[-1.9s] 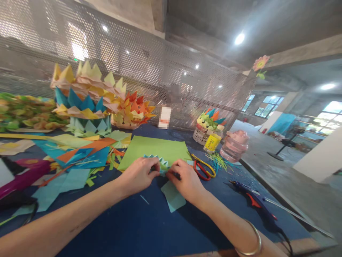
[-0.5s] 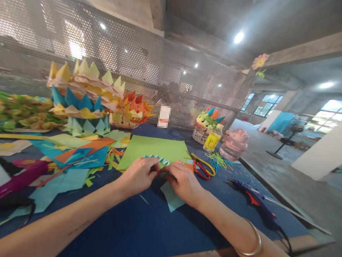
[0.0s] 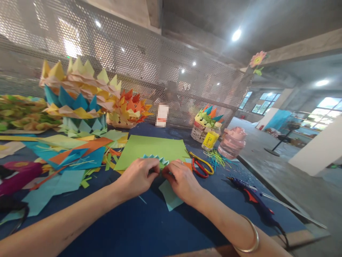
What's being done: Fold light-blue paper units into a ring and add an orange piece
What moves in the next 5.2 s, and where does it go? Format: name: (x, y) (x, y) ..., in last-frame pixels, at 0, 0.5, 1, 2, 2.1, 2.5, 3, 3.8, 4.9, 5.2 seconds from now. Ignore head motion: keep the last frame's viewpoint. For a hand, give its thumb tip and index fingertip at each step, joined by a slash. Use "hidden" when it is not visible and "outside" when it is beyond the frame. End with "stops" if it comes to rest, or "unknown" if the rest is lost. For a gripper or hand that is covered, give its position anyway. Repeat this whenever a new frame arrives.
light-blue folded paper ring: (159, 162) (156, 161) (159, 160) (164, 151) (163, 152) (159, 155) (158, 156) (154, 161) (156, 159) (158, 155)
left hand: (154, 172)/(157, 176) (157, 173)/(162, 174) (159, 176)/(159, 182) (147, 147)/(150, 143) (145, 145)/(148, 144) (147, 143)/(148, 148) (155, 152)/(150, 155) (152, 157)/(152, 147) unknown
right hand: (165, 173)/(163, 176) (162, 178)/(162, 177) (167, 178)/(166, 183) (173, 163)/(167, 163) (172, 163)/(167, 164) (173, 163)/(168, 165) (178, 162)/(167, 154) (170, 168)/(163, 169) (167, 166)/(165, 168) (174, 160)/(170, 163)

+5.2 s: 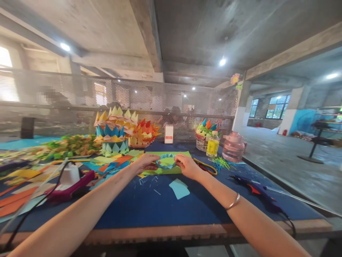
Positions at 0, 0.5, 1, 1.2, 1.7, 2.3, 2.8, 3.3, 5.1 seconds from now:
left hand: (161, 157)/(162, 157) (159, 163)/(163, 153) (164, 165)/(164, 163) (165, 166)/(165, 164) (168, 167)/(165, 169) (168, 165)/(164, 166) (159, 158)/(159, 155) (162, 159)/(161, 157) outside
right hand: (178, 163)/(175, 165) (179, 163)/(176, 164) (174, 167)/(172, 165) (171, 169)/(172, 167) (173, 168)/(174, 169) (173, 167)/(172, 164) (180, 161)/(181, 157) unknown

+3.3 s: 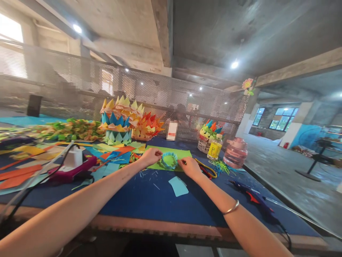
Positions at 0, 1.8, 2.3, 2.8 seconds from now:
left hand: (164, 156)/(163, 153) outside unknown

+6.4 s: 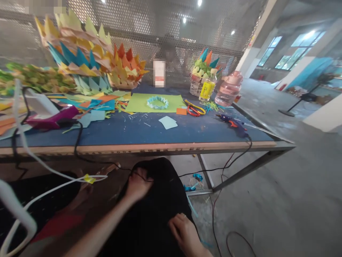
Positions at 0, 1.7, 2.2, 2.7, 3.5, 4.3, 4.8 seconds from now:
long orange paper strip: (100, 100) (100, 100) (110, 94) (108, 72) (148, 98) (142, 92) (146, 86)
small orange paper square: (182, 111) (182, 111) (182, 111) (182, 111) (182, 111) (167, 110) (167, 110)
red and yellow scissors: (194, 109) (194, 109) (194, 109) (194, 109) (194, 109) (194, 109) (187, 103)
left hand: (164, 193)/(163, 183) (126, 145)/(136, 148) (114, 89)/(111, 88) (113, 67)/(112, 67) (157, 91)/(154, 93) (144, 79)/(144, 85) (146, 77)/(145, 89)
right hand: (171, 223)/(170, 231) (176, 146)/(171, 146) (170, 117)/(166, 118) (188, 84)/(184, 86) (183, 108)/(185, 109) (171, 104)/(168, 105) (191, 101)/(187, 102)

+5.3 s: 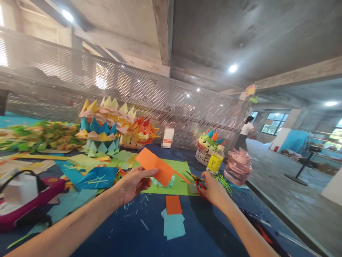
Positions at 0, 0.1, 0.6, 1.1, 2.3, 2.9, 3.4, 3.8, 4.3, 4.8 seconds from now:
long orange paper strip: (155, 167) (152, 166) (162, 173) (176, 170) (194, 173) (191, 177) (177, 190) (171, 170) (179, 183) (182, 183)
small orange paper square: (174, 205) (174, 205) (174, 205) (174, 205) (175, 207) (164, 184) (155, 178) (154, 177) (168, 191) (170, 192)
red and yellow scissors: (198, 183) (199, 178) (192, 186) (198, 180) (203, 174) (197, 180) (188, 188) (200, 177) (193, 188) (198, 186)
left hand: (159, 170)/(153, 173) (159, 170)/(155, 173) (169, 180)/(167, 184) (168, 191)/(172, 185) (171, 207)/(181, 207) (164, 174)/(163, 176) (164, 184)/(160, 187) (161, 171)/(158, 170) (175, 182)/(169, 181) (173, 182)/(164, 184)
right hand: (204, 188)/(201, 176) (199, 181)/(197, 171) (181, 183)/(187, 177) (187, 178)/(193, 171) (195, 174)/(200, 168) (189, 180)/(196, 169) (185, 194)/(184, 183) (192, 176)/(198, 170) (184, 180)/(187, 185) (184, 182)/(192, 180)

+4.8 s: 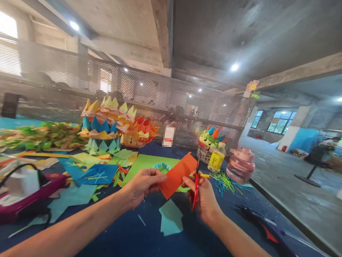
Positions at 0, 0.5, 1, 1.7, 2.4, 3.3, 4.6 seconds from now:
long orange paper strip: (177, 176) (179, 175) (179, 175) (179, 174) (177, 174) (169, 156) (175, 164)
small orange paper square: (167, 186) (169, 186) (169, 186) (169, 184) (168, 184) (155, 165) (161, 172)
red and yellow scissors: (197, 182) (197, 182) (196, 182) (194, 182) (194, 184) (185, 193) (186, 195)
left hand: (170, 176)/(162, 179) (170, 178)/(163, 181) (170, 179)/(163, 180) (170, 179)/(164, 179) (175, 179)/(176, 188) (163, 160)/(163, 171) (169, 168)/(168, 180)
right hand: (182, 177)/(191, 175) (184, 177)/(191, 176) (184, 176)/(191, 175) (178, 181)/(188, 178) (179, 179)/(188, 178) (173, 188)/(180, 196) (172, 188)/(178, 203)

